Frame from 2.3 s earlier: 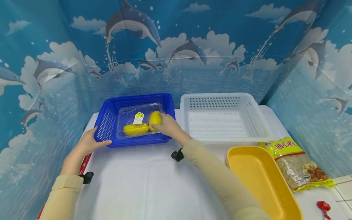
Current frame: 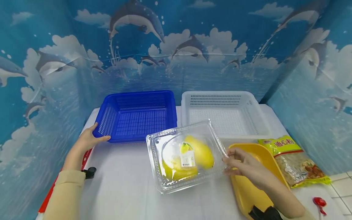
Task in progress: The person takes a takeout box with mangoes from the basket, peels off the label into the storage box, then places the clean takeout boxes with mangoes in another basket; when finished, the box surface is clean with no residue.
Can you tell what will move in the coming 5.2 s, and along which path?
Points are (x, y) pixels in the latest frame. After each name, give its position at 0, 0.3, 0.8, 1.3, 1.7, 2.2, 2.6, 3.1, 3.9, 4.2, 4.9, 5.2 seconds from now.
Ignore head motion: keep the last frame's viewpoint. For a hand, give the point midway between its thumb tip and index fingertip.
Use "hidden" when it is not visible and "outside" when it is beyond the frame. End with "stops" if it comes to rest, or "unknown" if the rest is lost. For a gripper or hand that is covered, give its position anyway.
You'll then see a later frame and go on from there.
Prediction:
clear plastic takeout box with mangoes: (186, 156) (188, 168) (185, 169) stops
white and yellow mango label: (188, 155) (188, 167) (184, 168) stops
left hand: (109, 128) (109, 128) (109, 128) (108, 129) (131, 143) (162, 159) stops
right hand: (228, 156) (228, 176) (221, 178) (219, 175) (219, 175) (219, 175) (219, 174) (219, 168) (194, 154) (189, 160) stops

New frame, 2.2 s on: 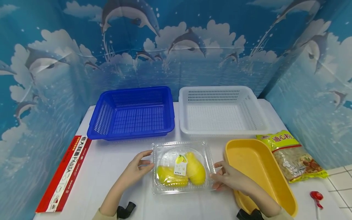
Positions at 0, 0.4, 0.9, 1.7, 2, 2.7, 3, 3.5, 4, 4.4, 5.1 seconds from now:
white and yellow mango label: (180, 165) (180, 165) (181, 164) (181, 164) (181, 164) (181, 165) (181, 164) (218, 147) (246, 165) (244, 168) (243, 169)
right hand: (217, 171) (217, 171) (217, 165) (192, 152) (187, 157) (188, 157) (188, 156) (227, 139) (250, 157) (248, 160) (275, 126)

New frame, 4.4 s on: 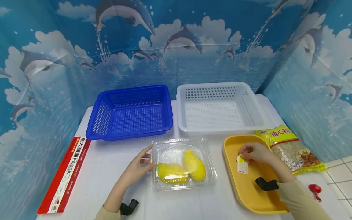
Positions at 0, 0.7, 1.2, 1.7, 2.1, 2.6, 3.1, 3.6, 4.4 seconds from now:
clear plastic takeout box with mangoes: (183, 164) (183, 164) (183, 164) (183, 164) (184, 159) (193, 104) (208, 104) (213, 111) (213, 113)
left hand: (160, 154) (160, 154) (160, 154) (160, 154) (158, 148) (166, 103) (188, 97) (196, 101) (199, 103)
right hand: (246, 156) (273, 122) (269, 115) stops

